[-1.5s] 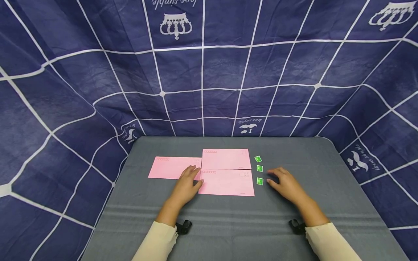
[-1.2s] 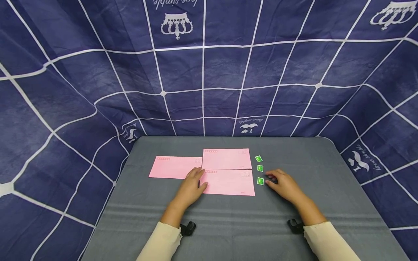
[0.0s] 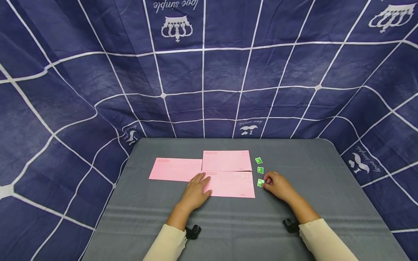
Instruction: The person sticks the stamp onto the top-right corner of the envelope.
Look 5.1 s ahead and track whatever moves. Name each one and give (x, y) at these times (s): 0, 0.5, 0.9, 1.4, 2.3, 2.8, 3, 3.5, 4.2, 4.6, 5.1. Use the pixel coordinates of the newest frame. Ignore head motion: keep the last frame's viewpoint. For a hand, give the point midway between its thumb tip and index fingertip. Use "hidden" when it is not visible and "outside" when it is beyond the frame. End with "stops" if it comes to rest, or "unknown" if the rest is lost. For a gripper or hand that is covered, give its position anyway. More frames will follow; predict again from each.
green postage stamp: (261, 183) (261, 183) (259, 182) (254, 179) (246, 178) (244, 176) stops
right hand: (264, 185) (266, 184) (263, 183) (258, 181) (249, 179) (247, 177) (246, 176) stops

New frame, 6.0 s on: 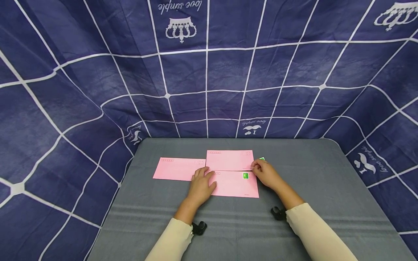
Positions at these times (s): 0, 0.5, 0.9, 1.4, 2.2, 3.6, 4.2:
left hand: (212, 179) (218, 178) (221, 178) stops
right hand: (252, 170) (260, 169) (267, 169) (268, 170) stops

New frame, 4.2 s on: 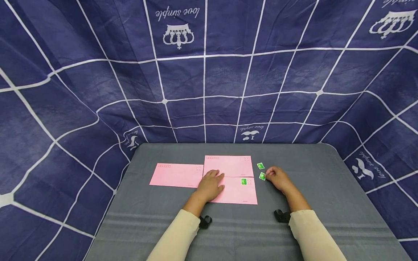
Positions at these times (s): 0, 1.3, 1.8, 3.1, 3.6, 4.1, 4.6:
green postage stamp: (263, 176) (264, 174) (263, 170) (257, 165) (256, 163) (255, 162) (253, 161)
right hand: (266, 178) (268, 175) (267, 172) (260, 166) (259, 164) (257, 161) (256, 160)

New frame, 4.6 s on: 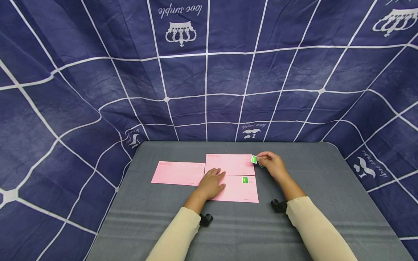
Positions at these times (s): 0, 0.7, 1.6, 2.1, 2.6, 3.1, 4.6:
green postage stamp: (254, 159) (252, 158) (249, 157) (247, 157) (247, 155) (246, 155) (244, 156)
right hand: (257, 158) (255, 156) (251, 155) (250, 155) (249, 154) (248, 154) (246, 155)

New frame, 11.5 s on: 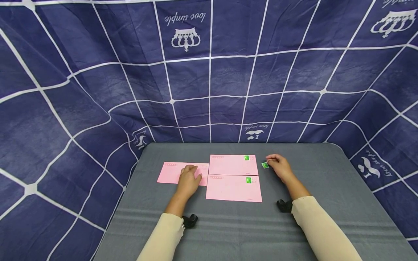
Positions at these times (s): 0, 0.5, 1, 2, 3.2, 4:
left hand: (196, 172) (193, 174) (190, 175) stops

